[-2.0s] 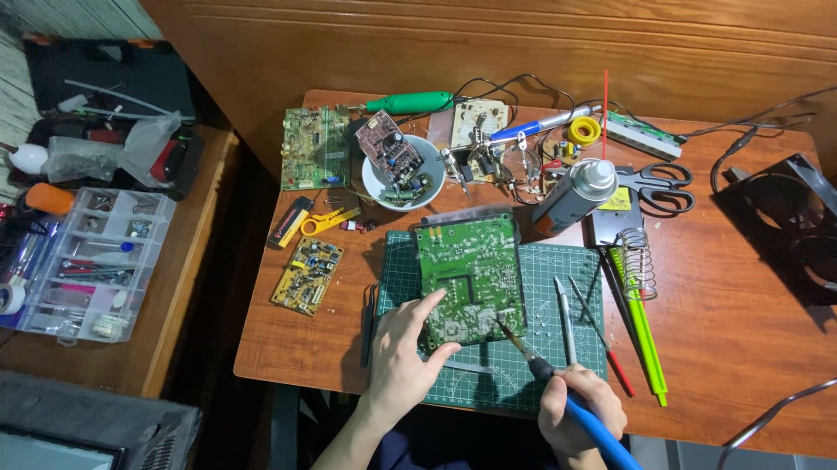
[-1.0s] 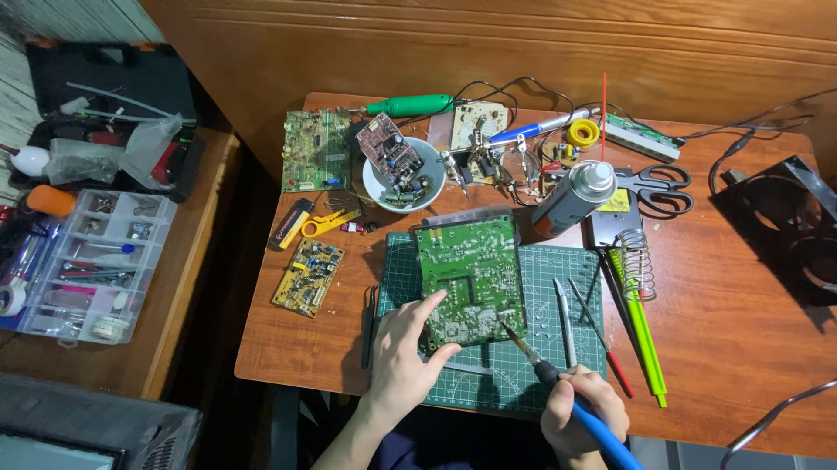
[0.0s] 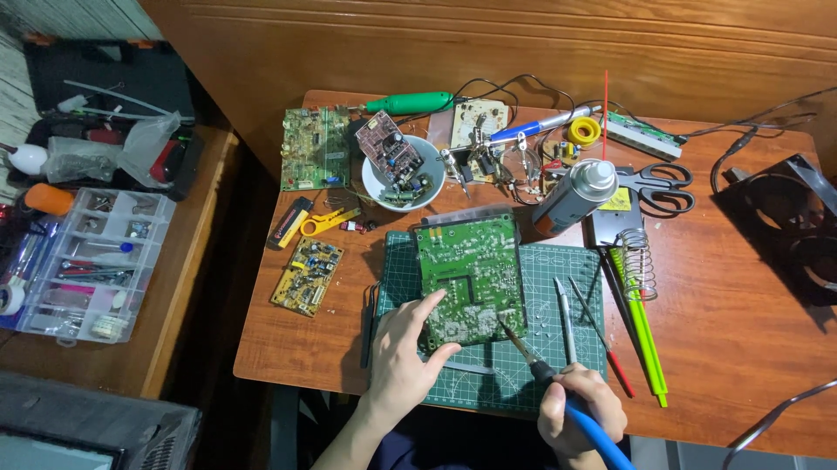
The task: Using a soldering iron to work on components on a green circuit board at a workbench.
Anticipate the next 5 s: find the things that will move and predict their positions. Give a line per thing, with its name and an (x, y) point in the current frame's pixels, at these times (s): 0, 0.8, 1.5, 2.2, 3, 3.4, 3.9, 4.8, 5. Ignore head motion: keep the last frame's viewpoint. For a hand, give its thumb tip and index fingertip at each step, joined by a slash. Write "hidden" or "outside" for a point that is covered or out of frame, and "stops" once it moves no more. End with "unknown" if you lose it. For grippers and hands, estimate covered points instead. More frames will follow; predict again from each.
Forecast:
right hand: (557, 383)/(559, 379) (548, 388)/(547, 384) (546, 391)/(545, 387) (545, 391)/(544, 387) (557, 391)/(551, 392) (556, 396)/(555, 391) stops

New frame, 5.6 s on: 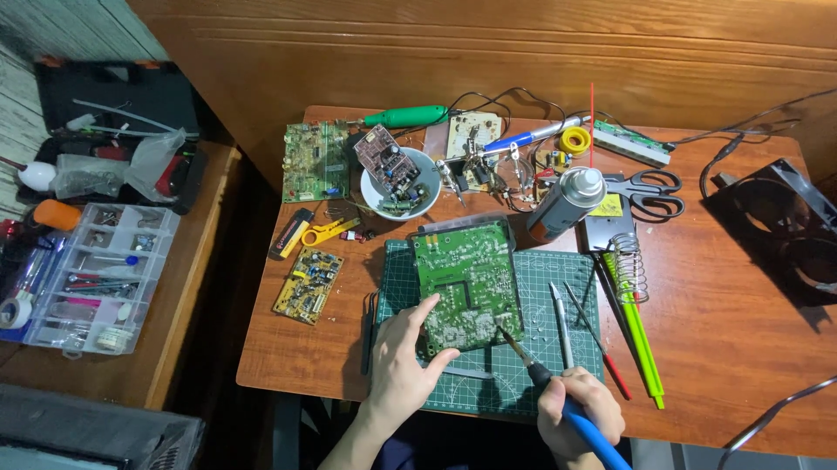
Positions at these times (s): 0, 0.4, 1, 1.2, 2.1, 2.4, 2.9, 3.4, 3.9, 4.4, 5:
right hand: (556, 379)/(555, 388) (559, 378)/(557, 387) (558, 378)/(555, 387) (561, 380)/(559, 389) (572, 385)/(564, 391) (562, 384)/(557, 388) (566, 385)/(558, 388) (568, 385)/(561, 386) (566, 384)/(560, 387) (565, 388)/(559, 391) (571, 388)/(565, 389)

